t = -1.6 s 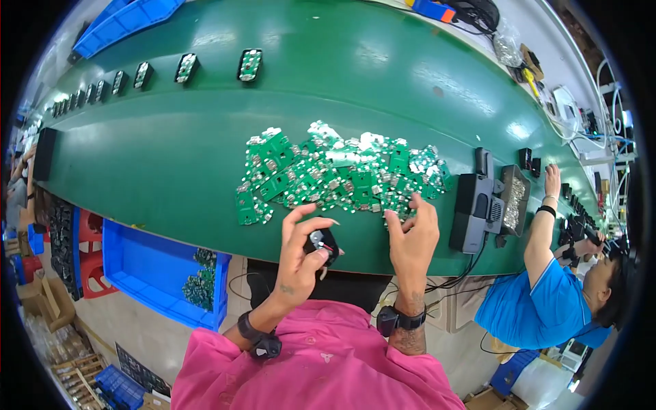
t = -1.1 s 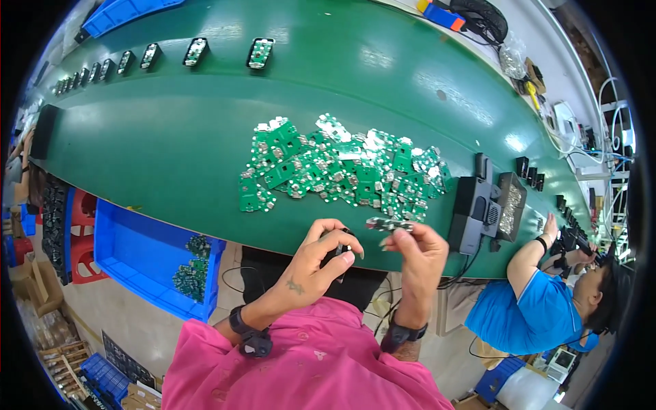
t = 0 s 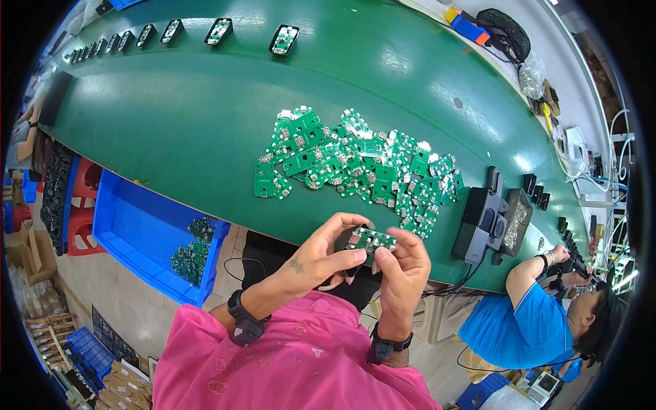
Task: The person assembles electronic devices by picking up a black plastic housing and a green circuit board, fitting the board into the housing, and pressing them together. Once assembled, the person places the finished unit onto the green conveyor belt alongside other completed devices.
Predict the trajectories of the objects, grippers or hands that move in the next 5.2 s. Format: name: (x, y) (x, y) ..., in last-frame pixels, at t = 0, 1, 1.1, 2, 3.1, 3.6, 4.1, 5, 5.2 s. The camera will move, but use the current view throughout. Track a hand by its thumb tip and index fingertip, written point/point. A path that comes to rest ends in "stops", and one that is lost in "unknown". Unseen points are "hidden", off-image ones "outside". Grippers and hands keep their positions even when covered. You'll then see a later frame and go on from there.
black plastic housing: (351, 246) (350, 247) (350, 241) (343, 236) (363, 225) (361, 233) (357, 228) (361, 236) (361, 235)
green circuit board: (370, 241) (370, 250) (366, 249) (369, 242) (360, 243) (354, 245) (358, 242) (357, 254) (357, 250)
left hand: (363, 254)/(367, 227) (362, 267)/(362, 218) (363, 261)/(361, 216) (361, 252)/(352, 222) (361, 258)/(358, 207) (357, 253)/(362, 214) (356, 250)/(358, 208) (353, 261)/(365, 217) (351, 260)/(365, 216)
right hand: (380, 250)/(387, 233) (393, 242)/(370, 247) (389, 244)/(369, 246) (392, 242)/(370, 240) (362, 254)/(373, 233) (364, 246)/(360, 240) (366, 248)/(362, 249) (366, 265)/(371, 265) (364, 262)/(367, 260)

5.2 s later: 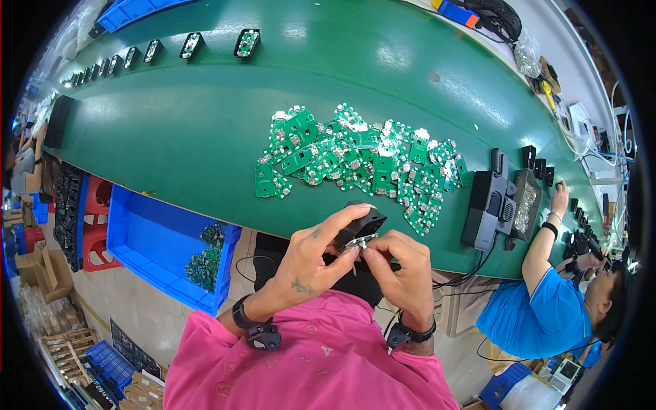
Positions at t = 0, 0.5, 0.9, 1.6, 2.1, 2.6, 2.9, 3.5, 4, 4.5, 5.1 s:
black plastic housing: (362, 227) (364, 233) (361, 227) (366, 231) (359, 228) (352, 226) (353, 222) (327, 221) (323, 219) (332, 214) (337, 211)
green circuit board: (360, 242) (360, 251) (361, 246) (361, 249) (356, 246) (350, 248) (350, 243) (329, 238) (342, 233) (355, 232) (344, 227)
left hand: (355, 252)/(364, 207) (354, 252)/(371, 217) (353, 256)/(357, 205) (355, 257)/(366, 209) (351, 248)/(362, 211) (348, 247)/(350, 211) (346, 243)/(348, 210) (336, 260)/(329, 203) (329, 249)/(317, 199) (342, 243)/(342, 194) (345, 223)/(344, 192)
right hand: (368, 254)/(371, 252) (369, 253)/(371, 252) (372, 258)/(373, 256) (371, 260)/(374, 260) (366, 250)/(368, 248) (360, 247)/(361, 246) (357, 243)/(358, 243) (347, 236)/(347, 237) (355, 227)/(351, 235) (372, 215)/(364, 238) (351, 222)/(350, 237)

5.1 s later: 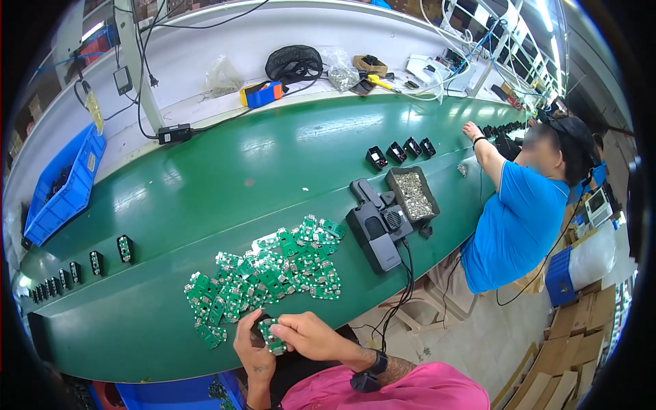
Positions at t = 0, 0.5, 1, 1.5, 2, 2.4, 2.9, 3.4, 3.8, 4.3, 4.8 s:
black plastic housing: (263, 328) (275, 335) (267, 336) (267, 338) (261, 339) (253, 347) (255, 320) (195, 219) (171, 231) (158, 238) (158, 238)
green circuit board: (272, 336) (274, 340) (267, 341) (267, 340) (263, 351) (234, 306) (209, 258) (194, 220) (169, 230) (157, 238) (157, 238)
pile of green circuit boards: (226, 290) (226, 290) (226, 290) (226, 290) (226, 290) (226, 290) (226, 290) (226, 290) (226, 290) (222, 298) (201, 306)
left hand: (276, 331)/(259, 313) (274, 335)/(251, 309) (269, 343)/(253, 316) (270, 340)/(262, 319) (264, 335)/(256, 319) (270, 346)/(260, 333) (244, 334)/(245, 315) (220, 332)/(191, 327) (222, 332)/(193, 326) (280, 311)/(248, 266) (233, 301)/(217, 268)
right hand: (271, 331)/(283, 339) (278, 335)/(289, 339) (279, 330)/(294, 336) (279, 329)/(295, 334) (275, 335)/(268, 316) (276, 347)/(269, 333) (280, 303)/(273, 314) (202, 213)/(204, 203) (180, 222)/(182, 211) (282, 302)/(268, 256) (268, 303)/(252, 262)

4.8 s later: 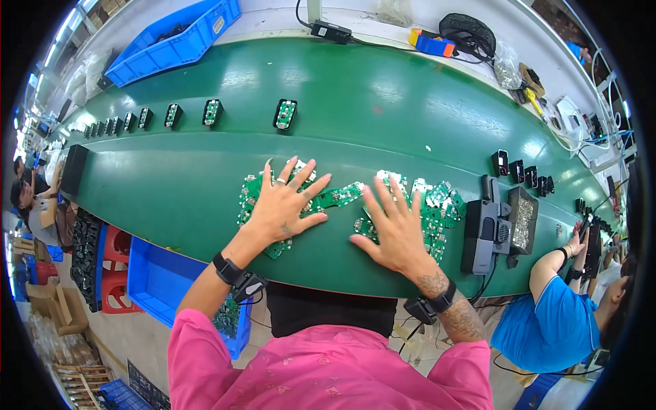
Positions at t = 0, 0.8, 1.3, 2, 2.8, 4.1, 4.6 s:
black plastic housing: (500, 162) (500, 162) (497, 160) (336, 258) (374, 299) (349, 269) (357, 267)
pile of green circuit boards: (282, 203) (258, 194) stops
left hand: (323, 216)/(326, 176) (322, 229)/(330, 190) (281, 235)/(274, 193) (352, 271)/(350, 254) (382, 285)/(389, 299) (357, 292)/(373, 268) (366, 296)/(361, 249)
right hand: (358, 237)/(369, 190) (383, 218)/(399, 178) (491, 166)/(504, 162) (389, 250)/(399, 224) (398, 262)/(406, 225) (378, 279)/(378, 290) (374, 274)/(372, 279)

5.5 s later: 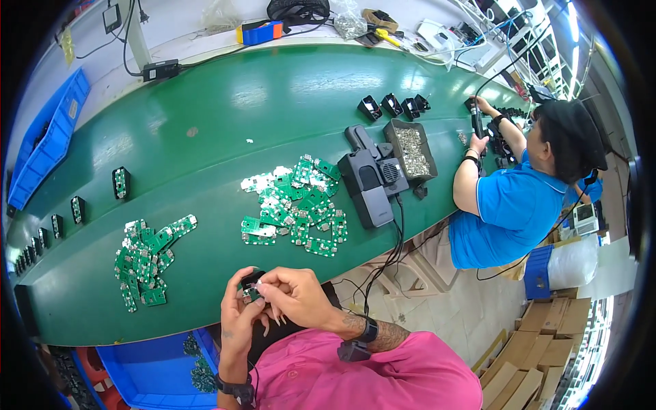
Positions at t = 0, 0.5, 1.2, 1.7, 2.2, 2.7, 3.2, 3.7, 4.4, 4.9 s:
black plastic housing: (252, 284) (248, 276) (254, 286) (221, 286) (224, 286) (235, 281) (237, 277) (258, 278) (258, 276) (268, 247)
green circuit board: (253, 292) (280, 279) (286, 292) (233, 289) (230, 284) (240, 293) (236, 285) (267, 282) hidden hidden
left hand: (264, 298)/(252, 270) (257, 296)/(234, 264) (257, 307)/(246, 278) (236, 297)/(206, 270) (248, 307)/(217, 270) (247, 298)/(229, 268) (242, 289)/(222, 261) (248, 286)/(239, 267) (254, 287)/(242, 275) (218, 286)/(207, 261)
right hand: (261, 291)/(257, 291) (268, 290)/(269, 290) (272, 303)/(275, 301) (246, 297)/(253, 292) (246, 293)/(251, 288) (245, 288)/(260, 303) (255, 292)/(267, 297) (261, 285)/(263, 254) (263, 288)/(256, 267) (277, 238)/(266, 247)

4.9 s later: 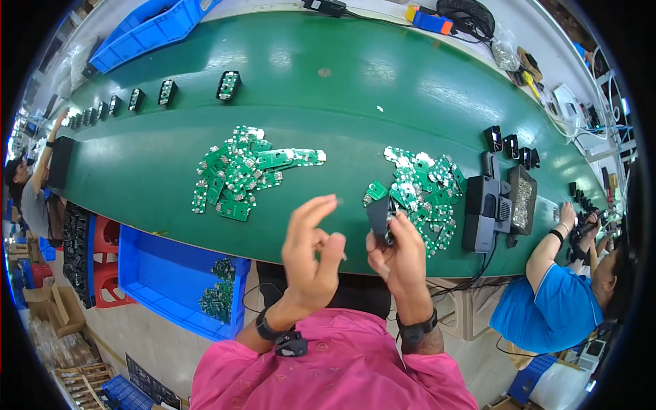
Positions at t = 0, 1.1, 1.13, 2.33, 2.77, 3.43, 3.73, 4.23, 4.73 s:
black plastic housing: (381, 219) (332, 87) stops
black plastic housing: (493, 138) (493, 138) (493, 138) (342, 234) (350, 224) (381, 236) (379, 239) (350, 229) (342, 232)
green circuit board: hidden hidden hidden hidden (406, 181) (372, 215) (360, 226) (352, 232) (364, 223)
left hand: (338, 235)/(333, 205) outside (283, 401)/(274, 409) (344, 251)/(325, 207) (325, 230)/(336, 240) (353, 240)/(365, 249) (357, 234)/(366, 246) (363, 241)/(349, 200) (350, 231)/(349, 202)
right hand: (397, 216)/(382, 219) (398, 93)/(413, 73) (416, 96)/(432, 79) (380, 204)/(378, 176) (393, 192)/(400, 181) (382, 221)/(381, 217) (370, 237)/(367, 224) (367, 245)/(358, 230) (375, 234)/(368, 219)

